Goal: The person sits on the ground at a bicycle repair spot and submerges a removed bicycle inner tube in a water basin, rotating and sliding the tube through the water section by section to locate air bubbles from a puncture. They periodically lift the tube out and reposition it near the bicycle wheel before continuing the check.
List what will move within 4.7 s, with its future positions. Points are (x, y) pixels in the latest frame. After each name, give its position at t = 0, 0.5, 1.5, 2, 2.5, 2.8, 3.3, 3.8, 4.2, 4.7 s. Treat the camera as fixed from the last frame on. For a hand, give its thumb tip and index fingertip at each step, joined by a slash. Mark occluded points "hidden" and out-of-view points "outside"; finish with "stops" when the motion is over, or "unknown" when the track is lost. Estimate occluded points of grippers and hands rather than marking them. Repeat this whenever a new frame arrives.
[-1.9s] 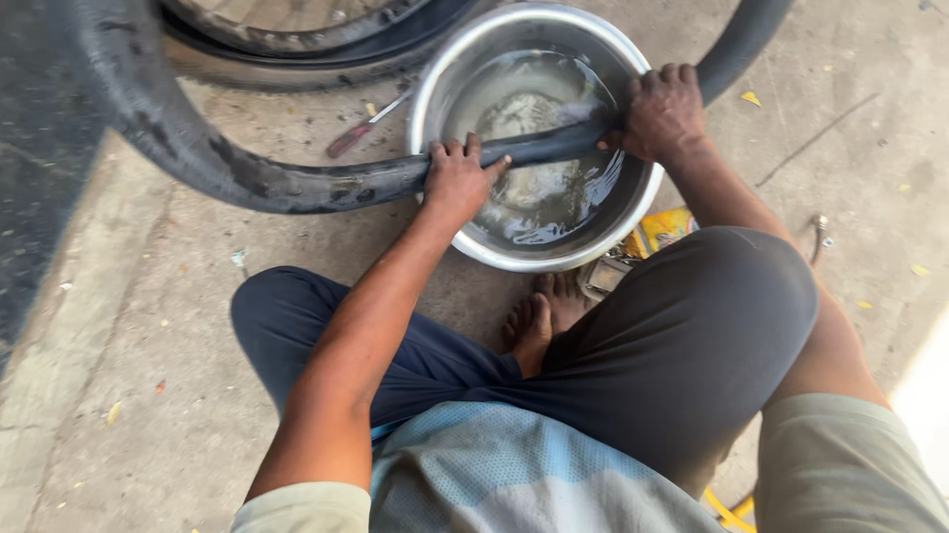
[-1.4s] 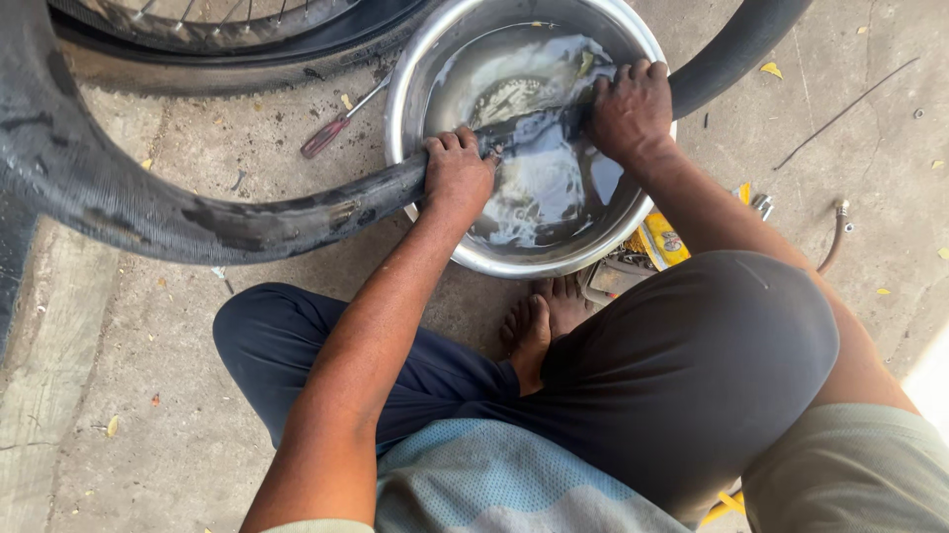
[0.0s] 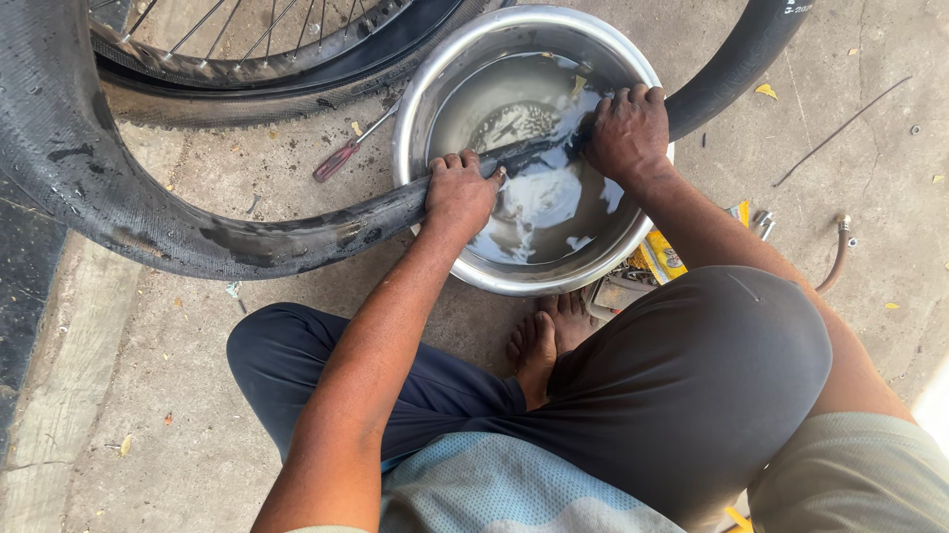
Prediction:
black bicycle inner tube: (531, 154) (530, 151) (515, 170) (525, 157) (524, 164) (525, 160) (525, 160) (526, 157) (541, 144) (508, 109)
left hand: (480, 195)/(499, 177) (482, 188)/(490, 181) (437, 218)/(467, 196) (485, 197)/(493, 179) (476, 205)/(494, 183) (479, 201)/(495, 182) (478, 204)/(494, 182) (479, 201)/(494, 181) (506, 177)/(518, 158) (445, 143)/(473, 110)
right hand: (585, 146)/(617, 109) (578, 145)/(612, 110) (590, 145)/(602, 77) (578, 147)/(599, 104) (575, 139)/(596, 106) (574, 135)/(592, 101) (571, 135)/(594, 99) (569, 138)/(593, 103) (578, 148)/(595, 101) (561, 108)/(563, 49)

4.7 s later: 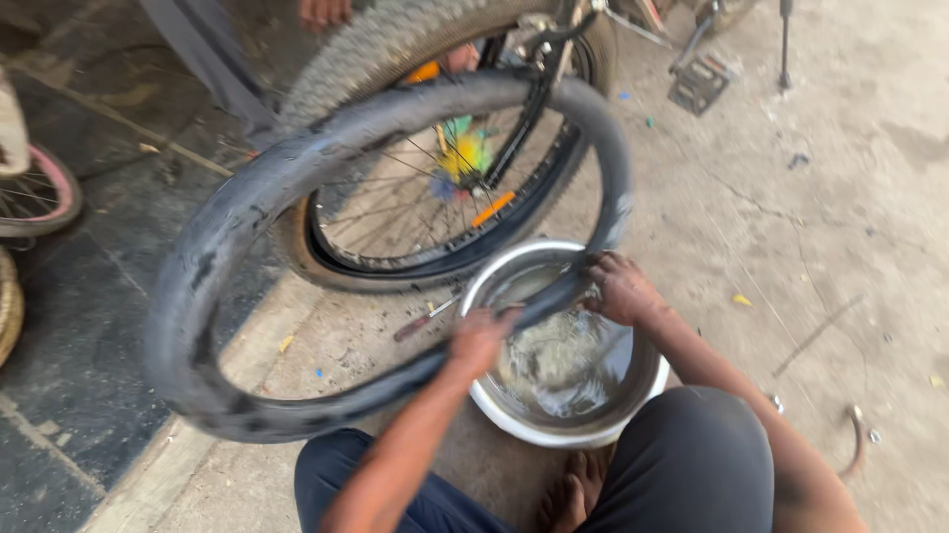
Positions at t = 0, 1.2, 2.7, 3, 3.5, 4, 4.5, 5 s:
black bicycle inner tube: (546, 302) (524, 272) (578, 336) (572, 334) stops
left hand: (500, 323)/(521, 302) (363, 289)/(364, 274) (506, 352)/(503, 329) (511, 351)/(505, 328) (509, 358)/(514, 330) (506, 357)/(522, 332) (515, 350)/(531, 335) (513, 348)/(523, 335)
right hand: (583, 303)/(582, 268) (673, 199)/(706, 196) (643, 344)/(677, 318) (623, 344)/(649, 317) (610, 339)/(638, 320) (609, 331)/(636, 323) (607, 327)/(636, 320) (616, 323)/(629, 321)

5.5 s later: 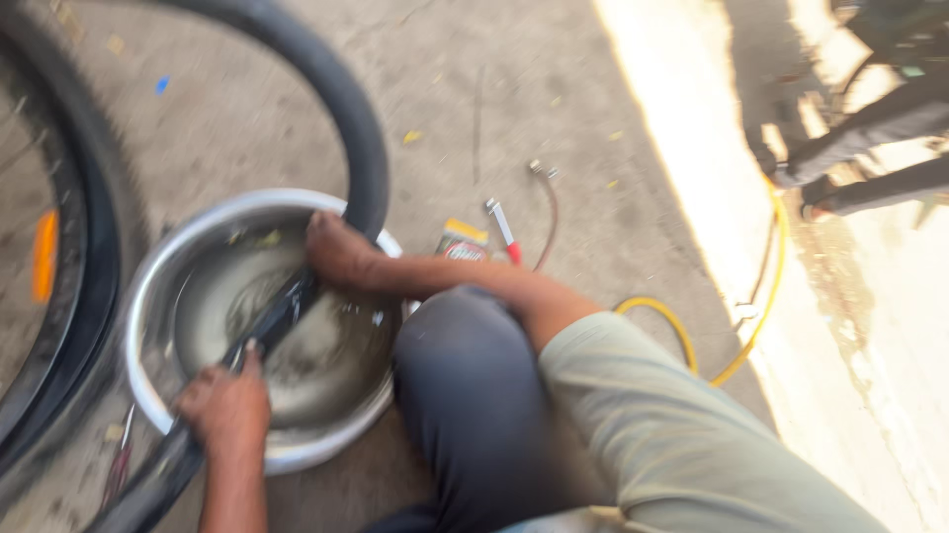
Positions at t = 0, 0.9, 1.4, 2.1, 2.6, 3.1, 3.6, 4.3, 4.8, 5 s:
black bicycle inner tube: (279, 317) (283, 306) (267, 344) (281, 307) (288, 314) (283, 317) (281, 314) (294, 322) stops
left hand: (243, 377)/(247, 348) (252, 368)/(251, 340) (189, 447)/(205, 393) (256, 375)/(262, 345) (275, 355)/(260, 370) (268, 385)/(270, 374) (270, 377)/(269, 369) (291, 385)/(278, 376) (291, 379)/(280, 375) (276, 387)/(282, 368)
right hand: (317, 256)/(327, 239) (318, 272)/(333, 237) (336, 282)/(316, 233) (315, 268)/(304, 227) (311, 275)/(301, 239) (304, 270)/(297, 236) (306, 273)/(301, 239) (320, 272)/(315, 243) (315, 269)/(311, 245) (311, 274)/(300, 240)

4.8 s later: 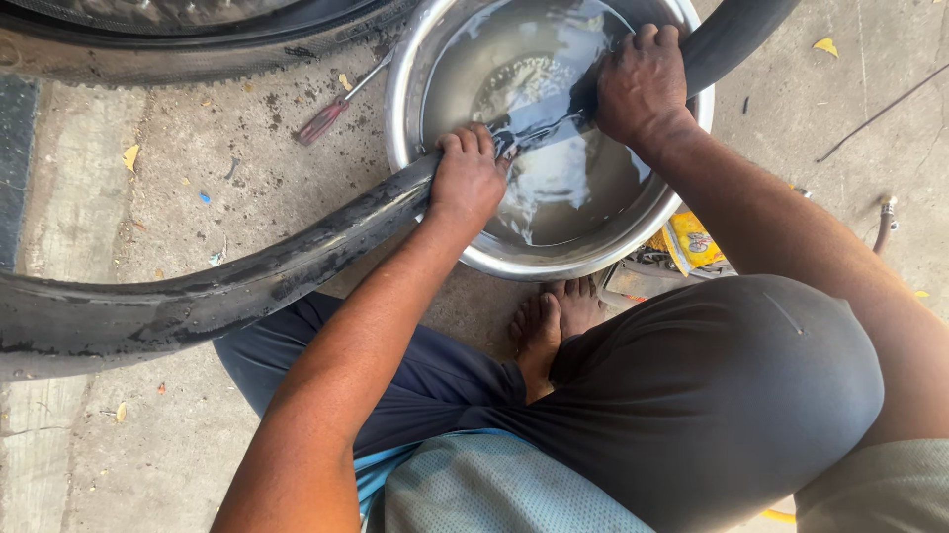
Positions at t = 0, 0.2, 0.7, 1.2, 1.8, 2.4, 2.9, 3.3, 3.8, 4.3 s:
black bicycle inner tube: (543, 126) (540, 121) (540, 113) (440, 165) (331, 44) outside outside (436, 51) (598, 142) (573, 136)
left hand: (495, 172)/(487, 158) (481, 167)/(494, 154) (485, 157)/(496, 150) (538, 145)/(572, 87) (213, 122)/(222, 37) (115, 16)/outside (157, 51)/outside (155, 78)/(187, 4) (435, 148)/(491, 136) (473, 145)/(504, 122)
right hand: (603, 94)/(623, 66) (595, 95)/(620, 52) (595, 105)/(622, 67) (600, 126)/(628, 67) outside outside outside (618, 4)/outside (730, 143)/(778, 105) (620, 155)/(667, 105)

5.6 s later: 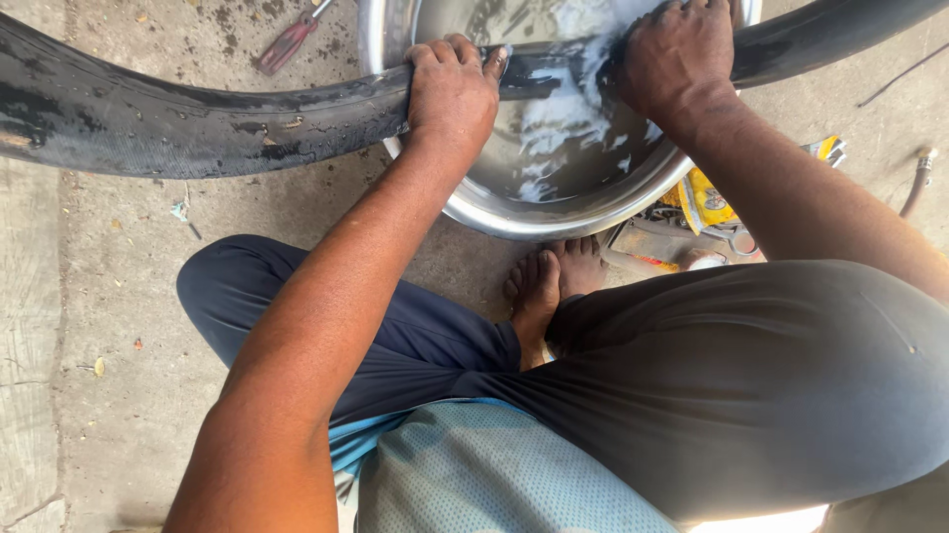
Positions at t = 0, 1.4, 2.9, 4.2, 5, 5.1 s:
black bicycle inner tube: (552, 68) (506, 73) (548, 61) (544, 54) (568, 50) (587, 33)
left hand: (463, 100)/(497, 51) (310, 110)/(368, 63) (472, 108)/(504, 69) (477, 79)/(500, 50) (518, 104)/(549, 50) (517, 104)/(555, 48)
right hand: (619, 58)/(667, 42) (666, 27)/outside (608, 44)/outside (605, 39)/outside outside outside

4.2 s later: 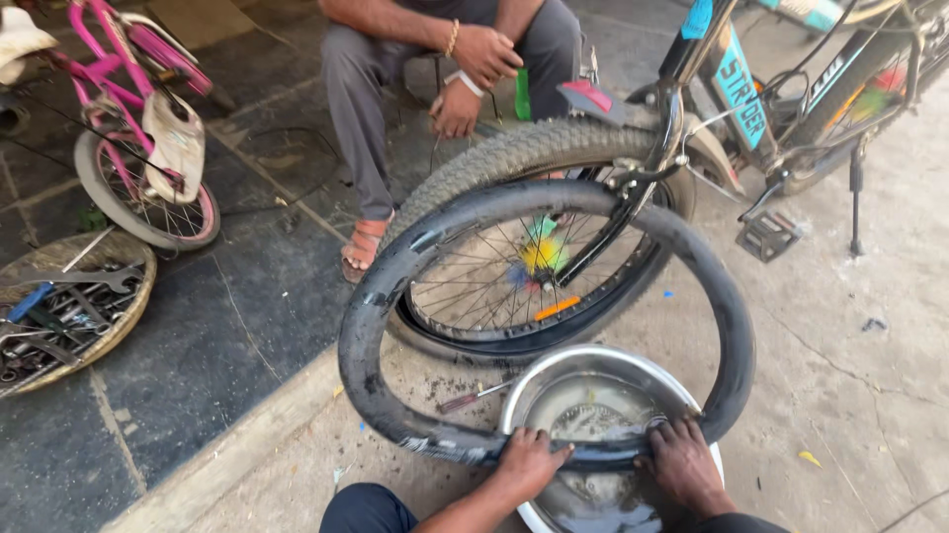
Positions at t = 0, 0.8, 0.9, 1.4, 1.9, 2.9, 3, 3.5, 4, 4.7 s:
black bicycle inner tube: (601, 455) (615, 457) (626, 450) (620, 460) (619, 469) (615, 458) stops
left hand: (560, 455)/(575, 445) (583, 479)/(603, 452) (583, 478)/(607, 450) (575, 485)/(596, 471) (575, 490)/(590, 472) (568, 487)/(586, 473) (568, 486)/(585, 476) (568, 485)/(588, 471) stops
right hand: (637, 457)/(650, 427) (647, 412)/(639, 396) (659, 406)/(646, 376) (649, 428)/(661, 411) (647, 420)/(654, 424) (645, 420)/(655, 415) (647, 421)/(656, 414) (647, 425)/(657, 412) (646, 417)/(654, 409) (648, 421)/(656, 419)

